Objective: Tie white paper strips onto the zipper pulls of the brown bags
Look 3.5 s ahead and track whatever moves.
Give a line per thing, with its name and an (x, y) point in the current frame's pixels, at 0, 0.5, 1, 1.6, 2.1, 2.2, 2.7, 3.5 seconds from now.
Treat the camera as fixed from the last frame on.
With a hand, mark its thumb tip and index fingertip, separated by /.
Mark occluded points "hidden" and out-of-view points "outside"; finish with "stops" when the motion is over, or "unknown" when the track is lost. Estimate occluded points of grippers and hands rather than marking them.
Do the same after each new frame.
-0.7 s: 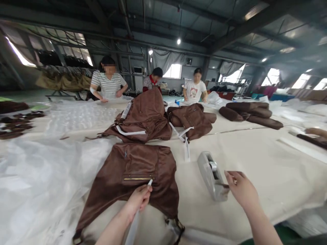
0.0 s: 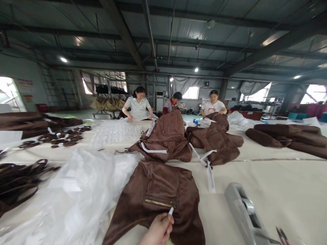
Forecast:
long white paper strip: (170, 213) outside outside outside (169, 221) (170, 220) outside (145, 240)
piece of clear tape: hidden (191, 212) (175, 216) hidden hidden hidden hidden hidden
left hand: (173, 214)/(172, 223) (175, 216)/(173, 226) (174, 214)/(173, 226) (172, 215)/(175, 232) (168, 234)/(172, 228) (168, 230)/(171, 227) (170, 222)/(171, 234) (114, 195)/(120, 201)

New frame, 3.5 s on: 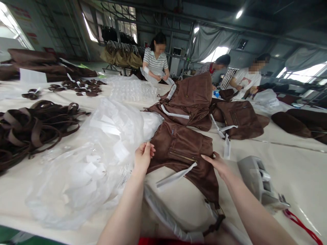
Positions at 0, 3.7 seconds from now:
brown shoulder bag: (181, 151) (248, 145)
left hand: (149, 141)/(153, 146) (168, 155)/(165, 161)
right hand: (203, 156)/(207, 152) (274, 110)/(268, 113)

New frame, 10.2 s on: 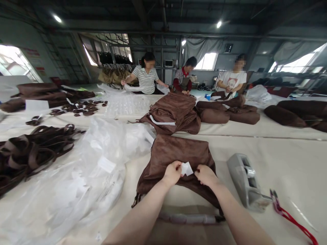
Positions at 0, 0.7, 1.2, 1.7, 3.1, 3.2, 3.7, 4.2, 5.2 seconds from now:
spare white paper squares: (189, 169) (193, 167) (223, 167) (224, 178) stops
left hand: (184, 167)/(185, 167) (181, 169)/(182, 170) (180, 172)/(183, 171) (186, 167)/(189, 167) (189, 173)/(191, 174) (189, 172)/(191, 173) (188, 174)/(191, 172) (186, 172)/(190, 171) (188, 170)/(189, 174)
right hand: (197, 173)/(197, 175) (197, 168)/(197, 173) (228, 174)/(232, 173) (196, 174)/(197, 175) (194, 175)/(193, 180) (193, 174)/(193, 179) (192, 170)/(193, 174) (194, 169)/(193, 172) (189, 170)/(191, 175)

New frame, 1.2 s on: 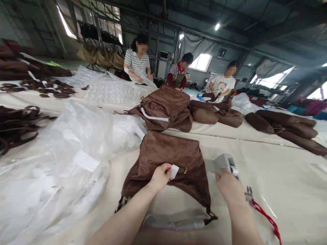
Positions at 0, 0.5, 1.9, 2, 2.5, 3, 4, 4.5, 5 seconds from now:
small white paper square: (174, 171) (182, 165) (179, 169) stops
spare white paper squares: (211, 166) (212, 176) stops
left hand: (170, 170)/(174, 169) (178, 165)/(180, 166) (180, 171)/(181, 172) (180, 170)/(181, 171) (179, 173)/(182, 171) (178, 170)/(181, 170) (179, 169)/(180, 172) (178, 172)/(179, 174) (178, 172)/(179, 173)
right hand: (216, 172)/(219, 172) (186, 172)/(187, 172) (184, 173)/(183, 178) (183, 172)/(183, 177) (183, 169)/(183, 172) (185, 167)/(183, 170) (180, 168)/(182, 173) (238, 189)/(236, 183) (246, 188)/(243, 190)

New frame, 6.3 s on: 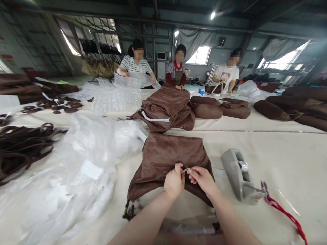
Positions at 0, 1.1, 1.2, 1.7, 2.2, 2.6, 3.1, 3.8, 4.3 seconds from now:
left hand: (182, 174)/(183, 167) (183, 173)/(187, 174) (183, 173)/(187, 173) (186, 176)/(188, 171) (186, 175)/(188, 172) (185, 175)/(189, 170) (185, 176)/(187, 172) (187, 167)/(188, 164) (187, 164)/(187, 165)
right hand: (189, 170)/(189, 175) (185, 174)/(185, 177) (185, 174)/(185, 176) (190, 171)/(192, 176) (190, 173)/(191, 176) (188, 174)/(189, 174) (189, 172)/(189, 175) (187, 176)/(184, 175) (192, 168)/(190, 171)

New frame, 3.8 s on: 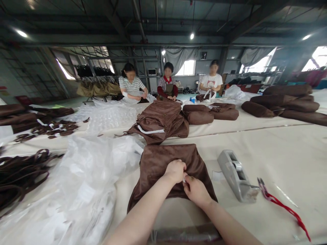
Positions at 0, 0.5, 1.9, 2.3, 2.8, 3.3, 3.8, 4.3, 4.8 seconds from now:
brown shoulder bag: (169, 171) (170, 169) (165, 171) (165, 169) (167, 170) (169, 170) (168, 169) (177, 167) (173, 168)
small white paper square: (184, 180) (187, 173) hidden hidden hidden hidden hidden hidden hidden
left hand: (186, 173)/(186, 171) (185, 171)/(186, 172) (183, 166)/(182, 164) (184, 170)/(184, 161) (186, 176)/(184, 161) (176, 185)/(166, 158) stops
right hand: (186, 183)/(184, 182) (190, 175)/(190, 177) (191, 180)/(187, 172) (189, 179)/(187, 178) (189, 179)/(188, 180) (184, 174)/(182, 176) (184, 175)/(182, 177) (187, 173)/(182, 176) (192, 173)/(186, 175)

